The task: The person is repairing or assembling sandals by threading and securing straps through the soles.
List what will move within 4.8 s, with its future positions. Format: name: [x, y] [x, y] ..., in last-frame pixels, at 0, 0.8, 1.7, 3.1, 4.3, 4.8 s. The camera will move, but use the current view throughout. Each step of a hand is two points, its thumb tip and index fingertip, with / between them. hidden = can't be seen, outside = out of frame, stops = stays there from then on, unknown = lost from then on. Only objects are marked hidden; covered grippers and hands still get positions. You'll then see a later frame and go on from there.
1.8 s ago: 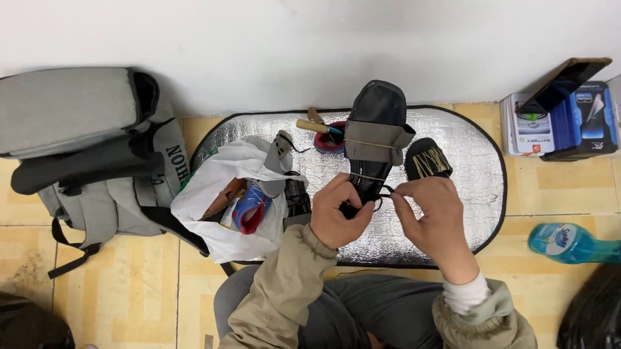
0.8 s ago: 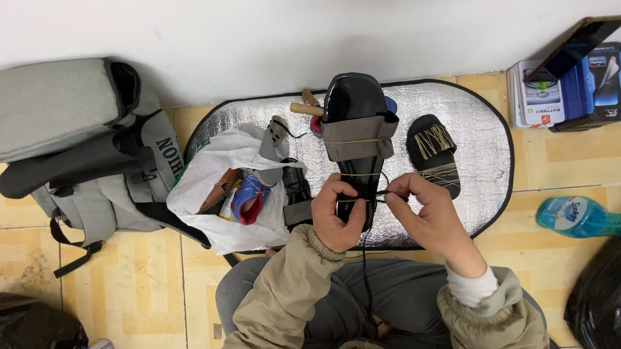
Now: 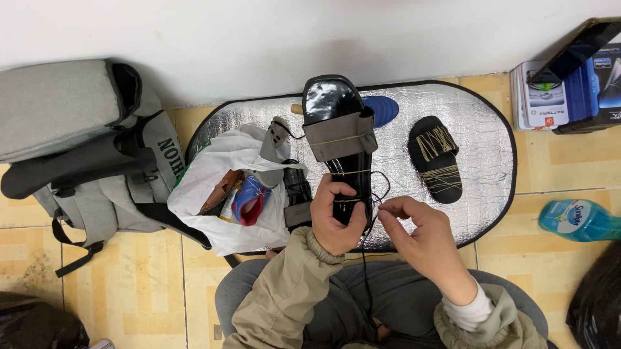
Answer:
black sandal with grey strap: [342, 152] [343, 157] [341, 157] [373, 156] [378, 152] [373, 157]
left hand: [357, 199]/[352, 198] [359, 208]/[350, 200] [354, 211]/[345, 201] [360, 203]/[380, 202] [380, 205]/[385, 200] [370, 199]/[381, 194]
right hand: [383, 213]/[381, 212] [378, 210]/[377, 220] [445, 296]/[447, 287] [391, 203]/[393, 210] [396, 198]/[397, 197] [394, 201]/[392, 194]

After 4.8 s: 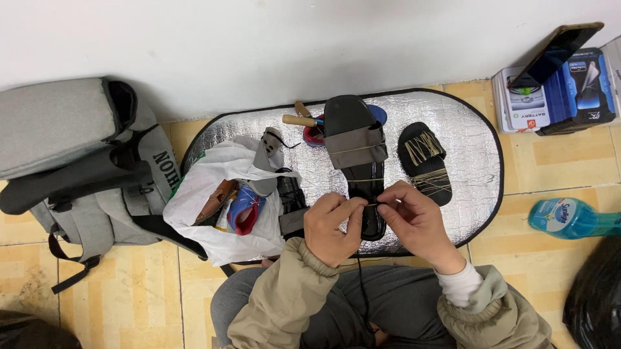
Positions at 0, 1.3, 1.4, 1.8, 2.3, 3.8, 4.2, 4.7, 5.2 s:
black sandal with grey strap: [359, 165] [340, 186] [338, 187] [348, 176] [350, 178] [356, 168] [355, 169] [364, 170] [370, 173]
black shoelace: [373, 204] [368, 211] [365, 216] [358, 206] [341, 206] [331, 193] [333, 193] [343, 199] [356, 214]
left hand: [357, 205]/[367, 201] [360, 226]/[366, 209] [355, 220]/[362, 211] [352, 205]/[350, 200] [320, 198]/[331, 192] [358, 204]/[359, 194] [358, 207]/[360, 196] [363, 209]/[365, 199] [370, 211]/[367, 206]
right hand: [381, 207]/[379, 200] [377, 217]/[371, 210] [376, 217]/[369, 212] [381, 212]/[380, 210] [378, 213]/[370, 217] [378, 211]/[384, 196] [387, 207]/[380, 205] [366, 206]/[364, 201] [377, 208]/[364, 201]

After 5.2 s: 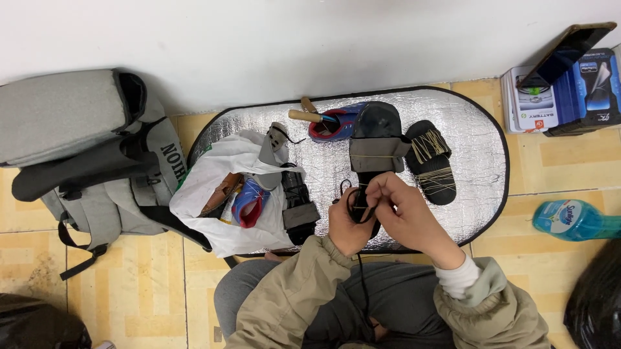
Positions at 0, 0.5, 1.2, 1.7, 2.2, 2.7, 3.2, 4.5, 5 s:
black shoelace: [359, 206] [372, 210] [406, 194] [371, 203] [402, 189] [373, 201] [380, 206] [372, 202] [455, 172]
left hand: [373, 204]/[370, 199] [371, 203]/[368, 203] [378, 199]/[372, 196] [375, 202]/[371, 198] [371, 203]/[367, 195] [369, 199]/[364, 192] [373, 206]/[367, 197] [370, 201]/[364, 195] [361, 198]/[359, 186]
right hand: [380, 201]/[367, 193] [391, 217]/[395, 230] [448, 182]/[446, 198] [383, 194]/[373, 201] [444, 163]/[446, 161] [384, 193]/[376, 198] [397, 183]/[395, 183] [377, 190]/[376, 195] [554, 152]/[556, 154]

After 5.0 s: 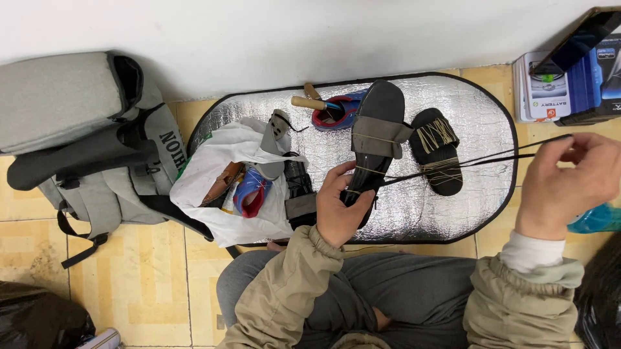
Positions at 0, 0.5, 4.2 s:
black sandal with grey strap: [375, 151] [369, 148] [443, 174]
black shoelace: [466, 164] [484, 160] [484, 160]
left hand: [369, 190]/[367, 178] [367, 191]/[363, 186] [418, 234]/[420, 203]
right hand: [574, 143]/[576, 146] [384, 203]/[383, 174] [468, 318]/[466, 305]

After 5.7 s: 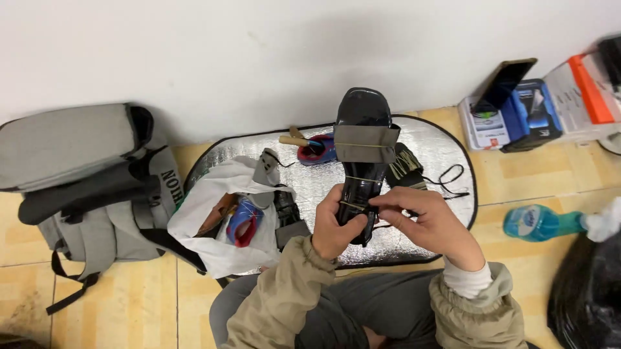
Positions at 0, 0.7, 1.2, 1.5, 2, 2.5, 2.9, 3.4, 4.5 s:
black sandal with grey strap: [364, 163] [290, 165] [284, 170] [277, 176] [277, 175] [270, 188] [271, 186] [270, 189] [268, 199]
left hand: [361, 216]/[360, 193] [312, 212]/[303, 192] [309, 210]/[293, 188] [310, 213]/[290, 191] [292, 213]/[287, 198] [282, 213]/[290, 211] [290, 212]/[293, 218] [289, 209]/[290, 205] [286, 215]/[290, 210]
right hand: [382, 211]/[371, 203] [313, 198]/[307, 197] [310, 205]/[312, 204] [305, 204]/[296, 205] [302, 204]/[292, 202] [301, 216]/[291, 211] [298, 214]/[292, 210] [300, 208]/[300, 209] [304, 212]/[300, 214]

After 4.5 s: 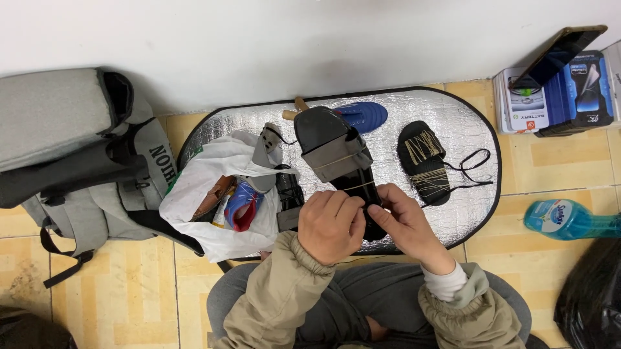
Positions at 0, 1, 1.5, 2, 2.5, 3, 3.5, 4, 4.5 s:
black sandal with grey strap: [344, 171] [354, 170] [366, 163] [356, 171] [362, 167] [356, 171] [359, 172] [362, 168] [367, 164]
black shoelace: [468, 171] [469, 172] [468, 174] [468, 175] [462, 176] [457, 178] [333, 183] [349, 184] [309, 178]
left hand: [355, 207]/[363, 205] [342, 190]/[352, 196] [347, 201]/[340, 189] [338, 195]/[343, 195] [347, 213]/[338, 213] [347, 195]/[347, 203] [297, 171]/[290, 164] [362, 198]/[361, 208] [240, 162]/[250, 166]
right hand: [377, 206]/[371, 205] [383, 204]/[378, 205] [395, 201]/[390, 202] [386, 203]/[384, 203] [391, 196]/[388, 197] [386, 199]/[383, 201] [389, 199]/[387, 199] [389, 197]/[386, 197] [396, 196]/[393, 195]

